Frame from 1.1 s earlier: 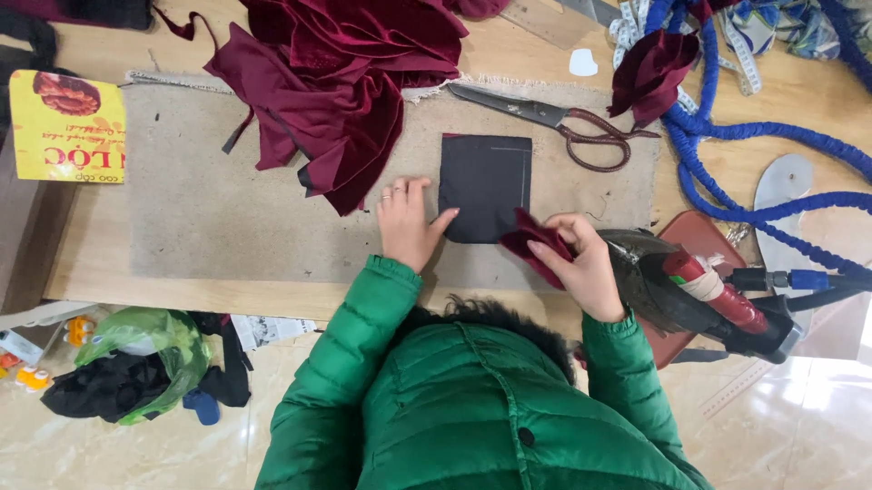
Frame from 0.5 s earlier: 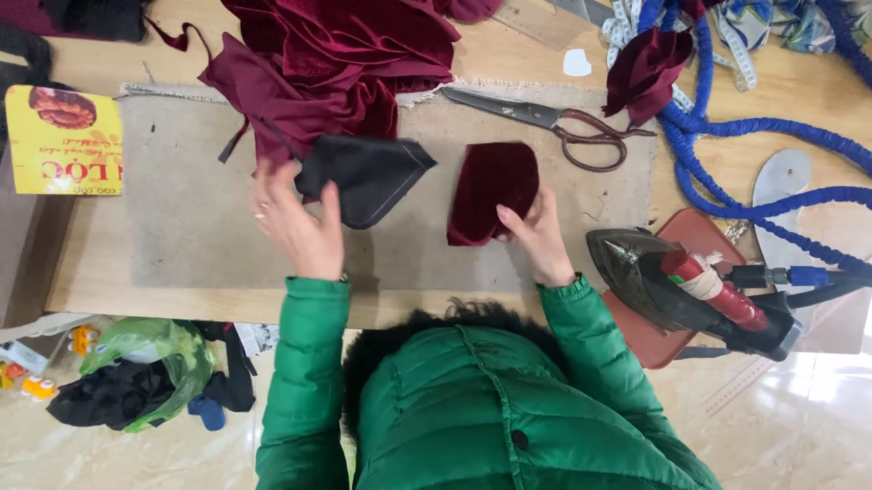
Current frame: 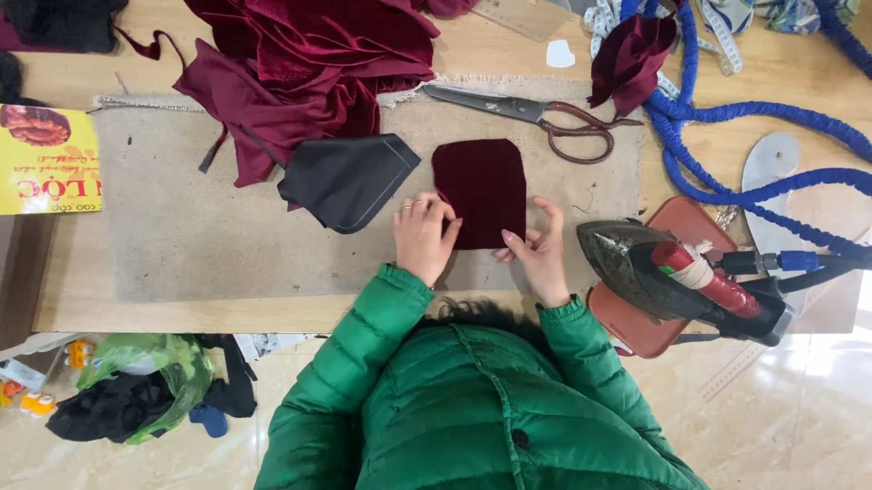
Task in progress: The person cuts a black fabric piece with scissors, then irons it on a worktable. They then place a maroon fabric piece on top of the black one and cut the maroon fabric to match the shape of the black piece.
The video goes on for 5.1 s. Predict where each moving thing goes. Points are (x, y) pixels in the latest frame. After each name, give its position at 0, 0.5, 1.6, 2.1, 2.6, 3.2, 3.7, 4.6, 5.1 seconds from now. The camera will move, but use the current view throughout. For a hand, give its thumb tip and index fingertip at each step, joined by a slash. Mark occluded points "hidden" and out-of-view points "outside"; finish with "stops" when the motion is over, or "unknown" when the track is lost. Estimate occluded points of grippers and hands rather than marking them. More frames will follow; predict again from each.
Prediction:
maroon velvet pocket piece: (481, 192) (473, 170) (444, 190) stops
large tailor's scissors: (531, 112) (531, 112) (534, 112) (530, 135) (562, 267) (516, 261) (514, 258) (518, 246) (520, 245)
left hand: (460, 224)/(448, 219) (485, 203)/(476, 169) (458, 281)/(466, 269) (488, 216)/(496, 204) (492, 233)/(505, 216) (490, 233)/(499, 225) stops
right hand: (506, 232)/(535, 201) (494, 175)/(494, 162) (565, 144)/(567, 97) (562, 173)/(567, 133) (586, 304)/(546, 277) (530, 288)/(502, 270) (523, 283)/(499, 281) (528, 255)/(509, 264) (527, 258)/(510, 267)

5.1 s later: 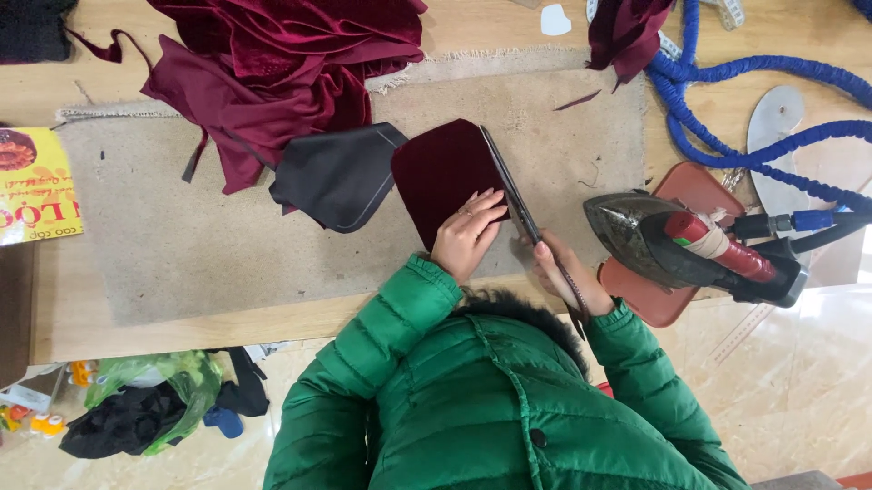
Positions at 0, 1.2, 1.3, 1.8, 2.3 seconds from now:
maroon velvet pocket piece: (447, 181) (448, 217) (449, 218) (449, 220) (456, 223)
large tailor's scissors: (529, 227) (571, 263) (571, 262) (576, 243) (524, 124)
left hand: (498, 217)/(507, 207) (461, 277)/(468, 274) (461, 276)/(469, 274) (472, 277)/(478, 273) (432, 234)/(428, 220)
right hand: (539, 241)/(521, 251) (589, 275)/(563, 269) (588, 275)/(563, 266) (589, 257)/(565, 259) (521, 156)/(528, 122)

